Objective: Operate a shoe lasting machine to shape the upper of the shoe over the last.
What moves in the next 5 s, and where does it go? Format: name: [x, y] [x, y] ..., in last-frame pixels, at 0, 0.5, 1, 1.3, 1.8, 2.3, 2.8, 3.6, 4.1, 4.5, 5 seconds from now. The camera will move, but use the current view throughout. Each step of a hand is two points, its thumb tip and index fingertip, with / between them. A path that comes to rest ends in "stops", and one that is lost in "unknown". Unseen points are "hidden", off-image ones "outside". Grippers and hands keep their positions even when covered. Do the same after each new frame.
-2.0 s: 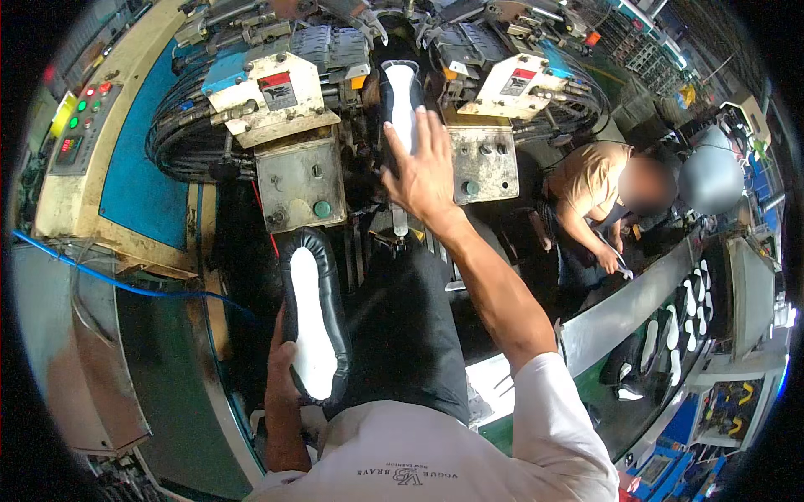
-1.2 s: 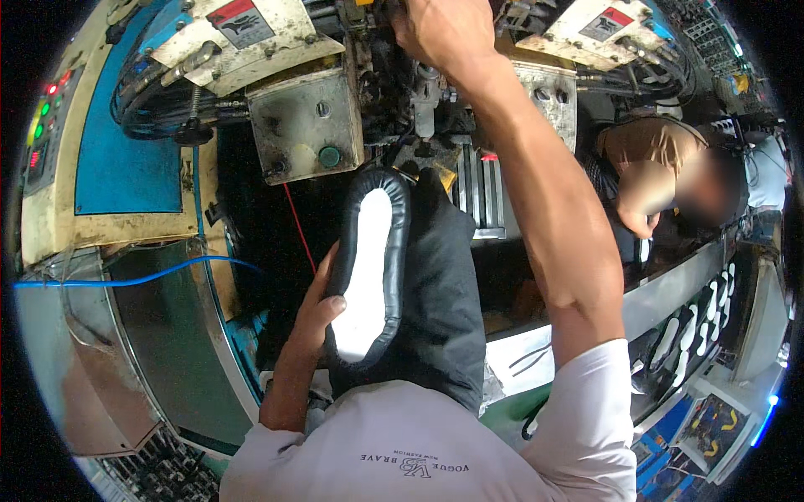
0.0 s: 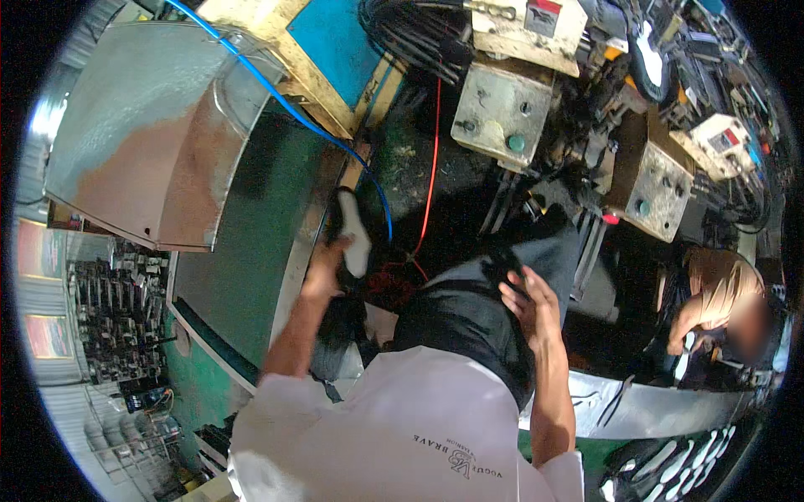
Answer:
black shoe on last with white insole: hidden [558, 469] [542, 466] [554, 464] [599, 356] [567, 350] [568, 347] [587, 351] [573, 344] stops
left hand: [352, 238]/[335, 218] [459, 199]/[466, 188] [545, 333]/[557, 332] [560, 363]/[574, 357] [594, 279]/[607, 258] [570, 265]/[578, 258] [564, 280]/[570, 258] [559, 279]/[569, 261] [563, 276]/[570, 263] [555, 279]/[562, 262] [562, 285]/[571, 270]
right hand: [528, 276]/[523, 266] [568, 343]/[569, 331] [523, 464]/[533, 478] [545, 456]/[546, 460] [564, 331]/[576, 316] [567, 282]/[590, 259] [558, 294]/[579, 269] [561, 319]/[585, 264] [552, 298]/[579, 268] [566, 304]/[577, 271] [565, 299]/[573, 274]

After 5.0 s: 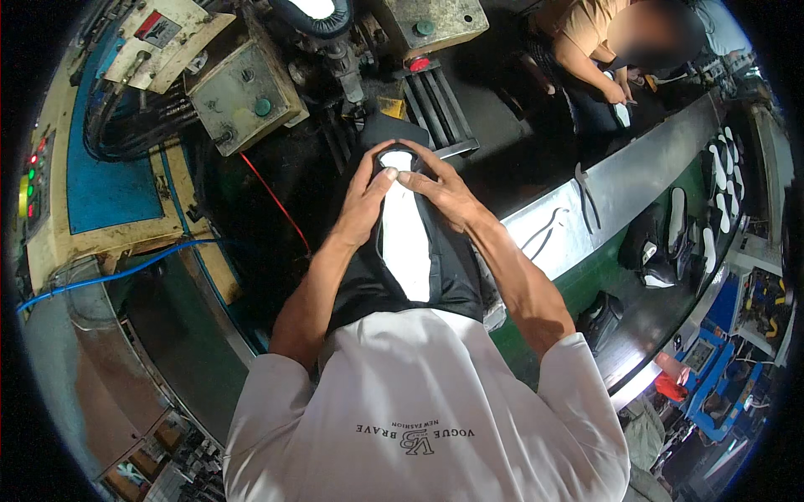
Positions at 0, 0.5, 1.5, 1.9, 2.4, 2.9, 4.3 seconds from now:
black shoe on last with white insole: [314, 10] [314, 10] [314, 10] [314, 10] [314, 10] [182, 62] [307, 161]
black shoe on last with white insole: [406, 226] [409, 215] [411, 200] [411, 198] [455, 137] outside outside
left hand: [392, 168]/[394, 144] [396, 230]/[382, 203] [380, 151]/[366, 123] [370, 144]/[372, 140] [275, 11]/[284, 17] [179, 121]/[251, 85] [289, 166]/[327, 163]
right hand: [401, 177]/[401, 146] [425, 236]/[441, 207] [435, 274]/[406, 233] [438, 271]/[411, 243] [461, 230]/[452, 185] [327, 35]/outside outside

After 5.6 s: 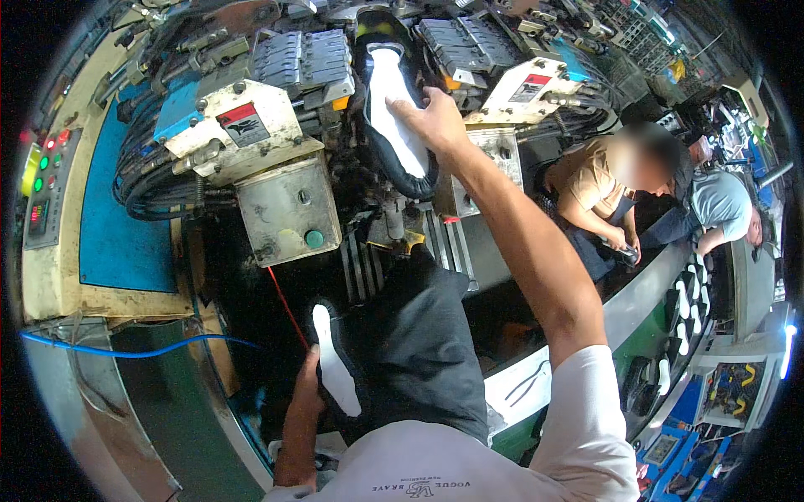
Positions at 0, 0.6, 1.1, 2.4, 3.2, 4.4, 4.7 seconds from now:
black shoe on last with white insole: [337, 360] [343, 360] [349, 377] [365, 321] [214, 390] hidden hidden
black shoe on last with white insole: [398, 117] [403, 148] [410, 162] hidden [449, 239] stops
black shoe on last with white insole: hidden hidden hidden hidden hidden [525, 473] [564, 451]
left hand: [316, 347]/[335, 348] [321, 346]/[340, 349] [321, 364]/[340, 362] [347, 316]/[359, 306] [223, 391]/[202, 381] [461, 351]/[468, 342] [528, 373]/[525, 362]
right hand: [388, 101]/[421, 96] [396, 203]/[406, 140] [390, 218]/[383, 164] [399, 217]/[414, 166] [394, 381]/[386, 367] [501, 478]/[500, 475] [526, 469]/[533, 457]

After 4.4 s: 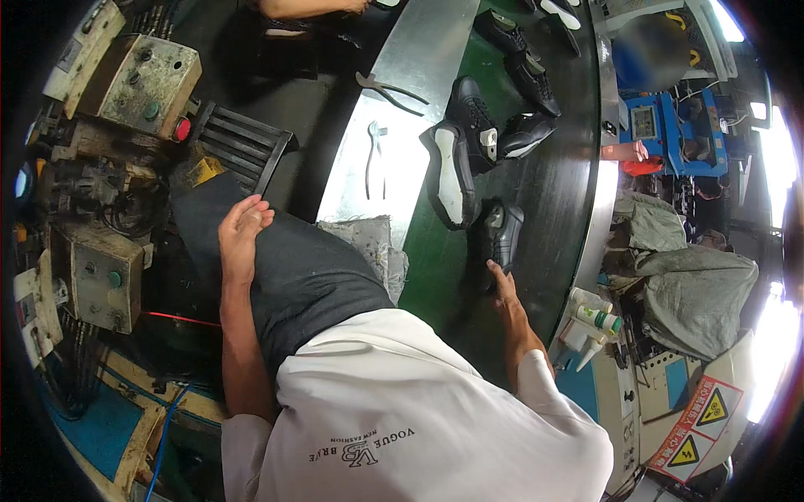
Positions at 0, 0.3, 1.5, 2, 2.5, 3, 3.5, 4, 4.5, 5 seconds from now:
black shoe on last with white insole: [501, 241] [469, 190] [209, 310] [205, 309] [200, 306] [220, 284] [233, 274] [233, 273] [154, 322] [180, 264]
left hand: [255, 211]/[259, 196] [311, 159]/[320, 149] [164, 291]/[156, 260] [168, 288]/[156, 267] [173, 289]/[158, 261] [179, 254]/[171, 236] [191, 251]/[183, 230] [202, 243]/[190, 221] [146, 363]/[121, 300] [205, 280]/[197, 252]
right hand: [490, 262]/[492, 257] [476, 244]/[478, 221] [207, 299]/[190, 240] [193, 296]/[165, 245] [194, 291]/[158, 242] [192, 265]/[175, 218] [200, 252]/[192, 213] [207, 246]/[201, 209] [246, 295]/[175, 265] [219, 282]/[193, 238]

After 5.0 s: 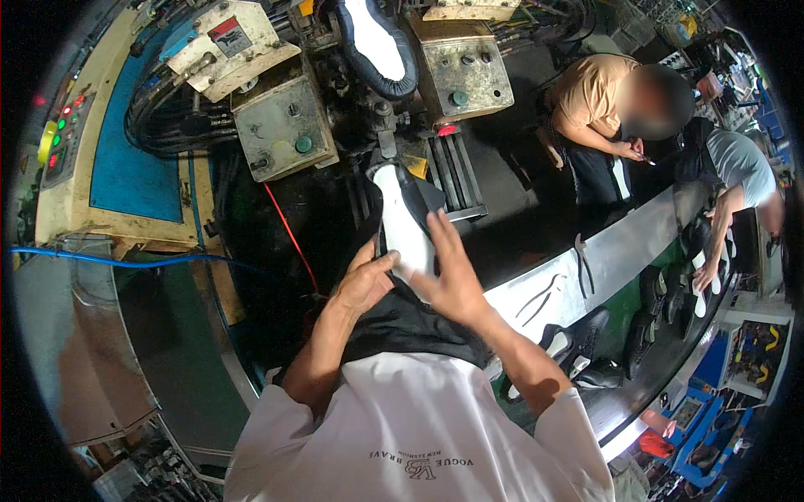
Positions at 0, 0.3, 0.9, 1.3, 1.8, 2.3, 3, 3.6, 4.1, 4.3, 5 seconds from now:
black shoe on last with white insole: [376, 44] [376, 44] [376, 44] [378, 43] [293, 214] [316, 278] [358, 234] [345, 217] [325, 238] [273, 299] hidden
black shoe on last with white insole: [404, 226] [423, 225] [429, 223] [469, 95] [368, 23] [364, 26] outside outside stops
left hand: [398, 253]/[405, 227] [406, 230]/[404, 218] [384, 165]/[383, 159] [365, 27]/[370, 33] [252, 211]/[304, 195] [279, 267]/[322, 261] [331, 218]/[356, 225] [321, 206]/[346, 205] [310, 264]/[311, 236] [264, 311]/[268, 296] [339, 208]/[343, 199]
right hand: [413, 269]/[427, 222] [434, 296]/[419, 253] [439, 293]/[424, 258] [463, 185]/[459, 136] [369, 90]/[356, 48] [368, 90]/[351, 51] [347, 18]/outside [363, 75]/[368, 42] [350, 251]/[355, 233] [369, 269]/[362, 254] [580, 343]/[579, 342]

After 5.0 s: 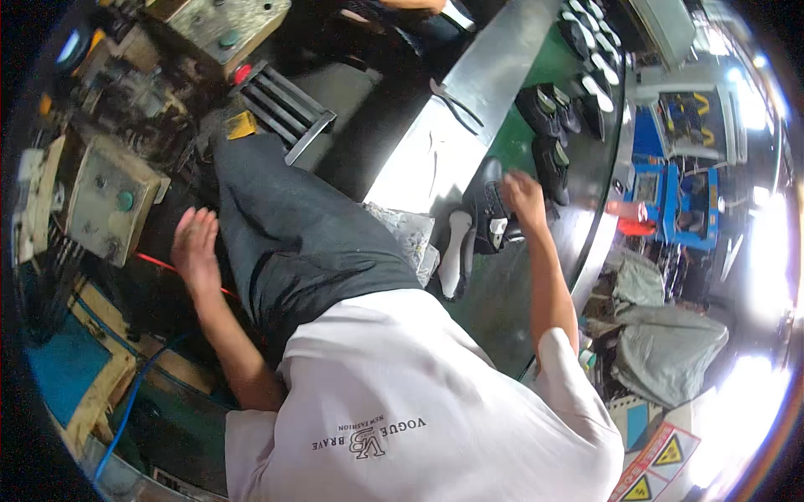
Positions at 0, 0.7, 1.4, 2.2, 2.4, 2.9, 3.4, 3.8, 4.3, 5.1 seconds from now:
black shoe on last with white insole: hidden hidden hidden hidden hidden [98, 62] [64, 233] [157, 318] [125, 260] [123, 217]
black shoe on last with white insole: [456, 254] [450, 200] [286, 224] [269, 204] [268, 199] [255, 67] [84, 54] [81, 64] hidden hidden
left hand: [188, 226]/[189, 213] [355, 169]/[348, 137] [233, 182]/[230, 165] [230, 165]/[239, 163] [227, 160]/[243, 174] [94, 65]/[107, 65] [74, 271]/[108, 206] [156, 335]/[178, 293] [154, 279]/[165, 244] [155, 230]/[154, 216]
right hand: [499, 179]/[499, 178] [448, 212]/[451, 204] [261, 186]/[256, 162] [342, 245]/[297, 242] [341, 241]/[290, 241] [308, 149]/[261, 109] [125, 107]/[85, 85] [116, 105]/[83, 93] unknown

